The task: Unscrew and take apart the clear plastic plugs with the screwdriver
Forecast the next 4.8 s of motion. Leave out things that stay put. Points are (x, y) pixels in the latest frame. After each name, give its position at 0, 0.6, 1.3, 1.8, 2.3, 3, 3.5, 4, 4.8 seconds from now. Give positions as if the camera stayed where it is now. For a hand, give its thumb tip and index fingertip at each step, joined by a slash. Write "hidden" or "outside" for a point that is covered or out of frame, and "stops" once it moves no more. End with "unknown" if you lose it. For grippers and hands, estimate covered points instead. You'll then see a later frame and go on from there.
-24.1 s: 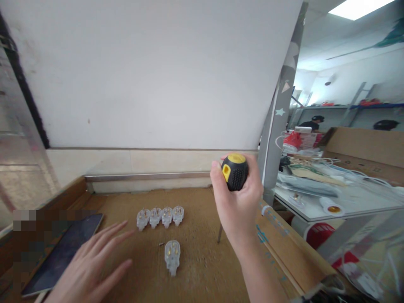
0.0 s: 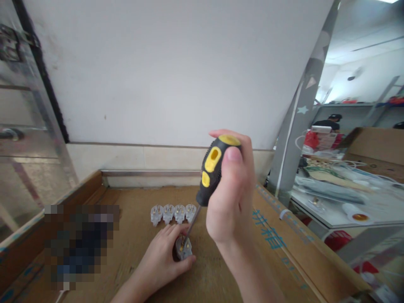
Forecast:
black and yellow screwdriver: (209, 179) (202, 176) (208, 174) (203, 174) (199, 170) (208, 176) (209, 175) (211, 176) (204, 173)
clear plastic plug: (184, 248) (188, 247) (207, 246) (195, 245) (196, 247) (213, 246) (213, 246) (213, 246) (203, 251)
left hand: (191, 256)/(192, 231) (189, 255)/(190, 229) (106, 204)/(103, 200) (183, 247)/(186, 228) (187, 245)/(193, 240) (104, 204)/(101, 204) unknown
right hand: (226, 144)/(210, 143) (181, 134)/(193, 142) (209, 122)/(194, 136) (187, 122)/(195, 133) (186, 124)/(194, 129) (201, 114)/(193, 140) (201, 118)/(187, 138) (201, 119)/(199, 133) (184, 121)/(197, 126)

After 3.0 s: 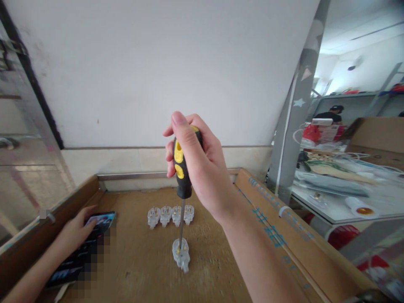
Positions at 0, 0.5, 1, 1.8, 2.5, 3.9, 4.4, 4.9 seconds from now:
black and yellow screwdriver: (183, 177) (185, 176) (188, 177) (183, 173) (171, 182) (184, 176) (175, 180) (180, 181)
clear plastic plug: (181, 253) (181, 253) (181, 253) (177, 258) (183, 263) (183, 263) (183, 263) (180, 265)
right hand: (168, 112)/(169, 140) (170, 116)/(161, 138) (172, 117)/(173, 133) (156, 120)/(176, 125) (149, 109)/(148, 148) (162, 109)/(175, 139) (144, 106)/(151, 139) (132, 121)/(160, 144)

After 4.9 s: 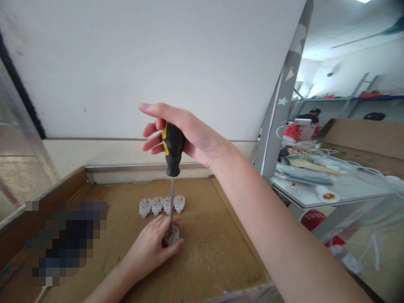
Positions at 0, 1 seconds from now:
black and yellow screwdriver: (173, 160) (165, 152)
clear plastic plug: (172, 236) (176, 223)
left hand: (180, 240)/(182, 221) (179, 222)/(183, 217)
right hand: (129, 100)/(155, 126) (152, 88)/(142, 118)

